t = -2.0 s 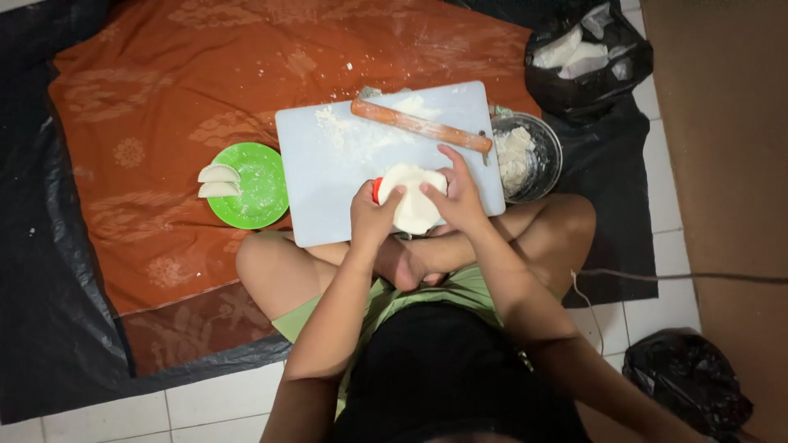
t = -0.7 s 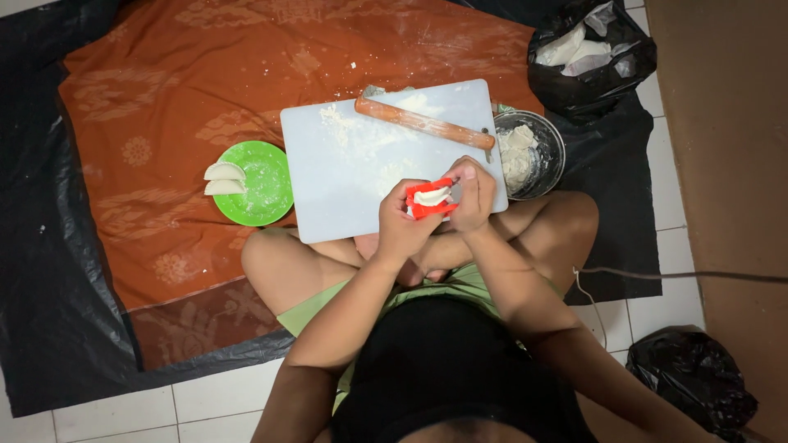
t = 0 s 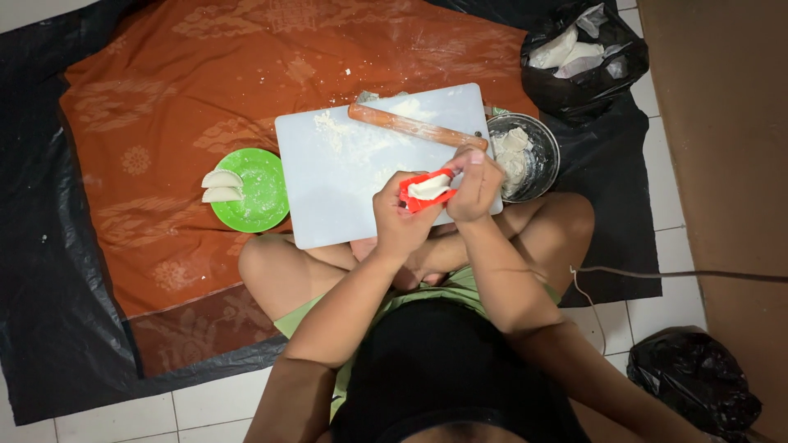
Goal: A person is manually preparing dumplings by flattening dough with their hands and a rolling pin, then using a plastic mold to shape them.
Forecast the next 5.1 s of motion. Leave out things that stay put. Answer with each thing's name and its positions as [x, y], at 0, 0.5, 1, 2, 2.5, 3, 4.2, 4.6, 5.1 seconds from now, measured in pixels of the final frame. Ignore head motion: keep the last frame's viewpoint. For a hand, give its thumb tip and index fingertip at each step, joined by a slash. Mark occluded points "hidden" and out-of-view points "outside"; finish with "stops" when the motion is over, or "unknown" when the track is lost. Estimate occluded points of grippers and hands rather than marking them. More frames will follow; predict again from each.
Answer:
red plastic dumpling mold: [427, 192] [423, 189] [406, 192] [408, 186] [422, 173] [420, 176] [404, 189] stops
white dough dumpling: [430, 187] [427, 186] [417, 187] [422, 176] [424, 172] [413, 183] [237, 210] [244, 212] [228, 205]
left hand: [444, 197]/[430, 186] [438, 195]/[428, 186] [416, 204]/[413, 192] [401, 175]/[393, 160] [405, 180]/[395, 167] [423, 173]/[411, 169] [230, 204]/[215, 215] [234, 210]/[225, 215] [223, 206]/[216, 206]
right hand: [479, 149]/[444, 176] [467, 146]/[431, 176] [426, 192]/[428, 158] [429, 187]/[427, 187] [447, 173]/[446, 172] [435, 180]/[435, 178] [432, 181]/[434, 179] [429, 182]/[432, 181] [429, 187]/[433, 184]

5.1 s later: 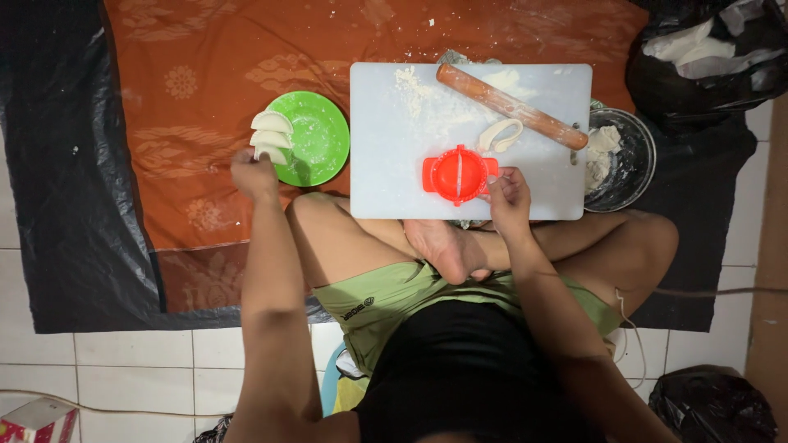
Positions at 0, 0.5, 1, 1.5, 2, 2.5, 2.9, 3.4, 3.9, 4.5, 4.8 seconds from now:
red plastic dumpling mold: [459, 175] [455, 181] [452, 183] [461, 188] [439, 177] [373, 115] [381, 96] stops
strip of scrap dough: [500, 135] [500, 135] [500, 135] [500, 135] [500, 135] [496, 150] [497, 152] [511, 152] [516, 160] stops
large lump of dough: [601, 155] [601, 155] [601, 155] [601, 155] [601, 155] [601, 155] [601, 155] [575, 147] [578, 146] [591, 148] [583, 146]
left hand: [263, 152]/[257, 151] [276, 118]/[272, 116] [262, 113]/[257, 103] [393, 157]/[388, 141] [418, 168]/[416, 152] [360, 114]/[346, 100] [486, 172]/[482, 130] [506, 178]/[509, 162] [509, 184]/[519, 159] [512, 181]/[513, 162] [512, 181]/[513, 162]
right hand: [492, 177]/[496, 173] [486, 180]/[489, 178] [484, 182]/[486, 180] [494, 188]/[494, 187] [483, 181]/[481, 175] [470, 164]/[508, 142] [511, 171]/[516, 155] [592, 141]/[613, 132] [591, 143]/[612, 129] [591, 152]/[606, 146] [567, 166]/[604, 136]

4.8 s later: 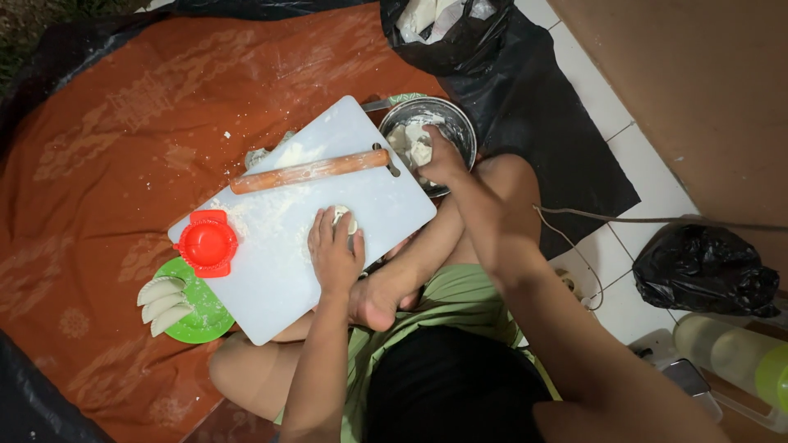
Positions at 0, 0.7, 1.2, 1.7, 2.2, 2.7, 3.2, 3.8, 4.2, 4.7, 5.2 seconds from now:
large lump of dough: [416, 145] [403, 140] [437, 142] [418, 151] [416, 148] [414, 145] [412, 142] [409, 147] [415, 136] [415, 140] [415, 156]
right hand: [412, 172]/[423, 128] [400, 153]/[402, 130] [403, 127]/[399, 127] [409, 141]/[422, 138] [408, 136]/[404, 125] [404, 124]/[410, 132] [408, 138]/[413, 135] [403, 134]/[409, 125] [416, 155]/[407, 147] [421, 140]/[431, 129] [398, 126]/[412, 121]

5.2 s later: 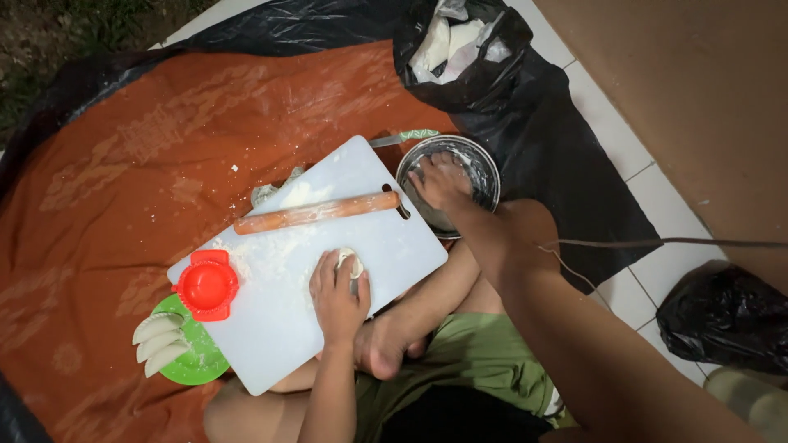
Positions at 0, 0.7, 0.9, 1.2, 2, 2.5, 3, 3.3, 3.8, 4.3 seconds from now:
large lump of dough: [428, 201] [442, 179] [442, 181] [443, 174] [435, 184] stops
right hand: [411, 171]/[426, 165] [433, 212]/[432, 202] [430, 207]/[431, 203] [419, 192]/[416, 182] [450, 208]/[449, 181] [444, 213]/[430, 176] [440, 210]/[437, 166] [431, 201]/[426, 168] [426, 187]/[450, 170] [425, 165]/[445, 156]

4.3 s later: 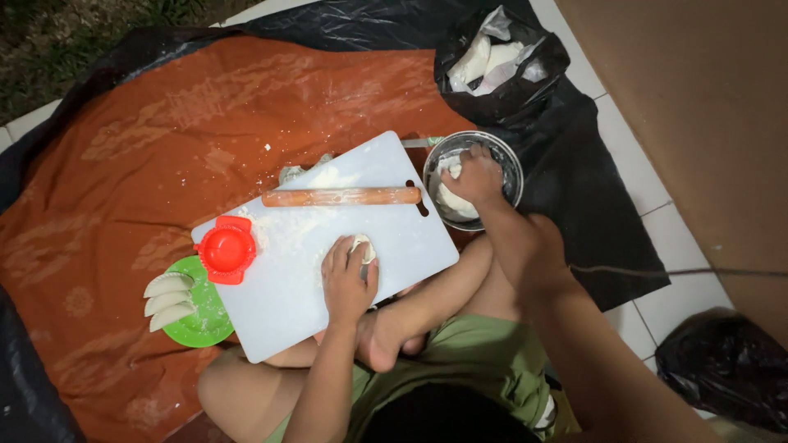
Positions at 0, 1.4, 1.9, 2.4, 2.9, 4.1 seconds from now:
large lump of dough: [453, 191] [460, 178] [454, 186] [461, 180] [451, 190] [476, 182]
right hand: [444, 169]/[465, 163] [444, 178]/[464, 187] [458, 156]/[467, 173] [449, 184]/[454, 168] [448, 168]/[460, 154] [436, 178]/[447, 174]

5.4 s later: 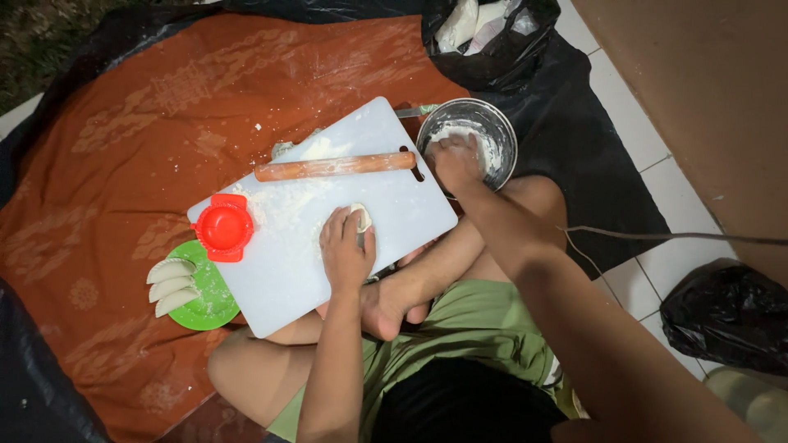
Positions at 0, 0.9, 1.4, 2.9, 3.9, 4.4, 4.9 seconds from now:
strip of scrap dough: [361, 218] [361, 213] [365, 211] [364, 209] [423, 183] hidden hidden
large lump of dough: [456, 145] [453, 154] [454, 157] [453, 146] [461, 161] [446, 166] [448, 167]
left hand: [372, 227]/[360, 213] [372, 223]/[361, 209] [375, 220]/[364, 206] [375, 218]/[364, 205] [409, 178]/[414, 175] [371, 215]/[358, 204] [359, 226]/[341, 214]
right hand: [433, 153]/[434, 152] [460, 120]/[460, 135] [457, 139]/[443, 138] [446, 132]/[454, 145] [440, 178]/[408, 172] [445, 143]/[446, 147] [448, 182]/[452, 152]

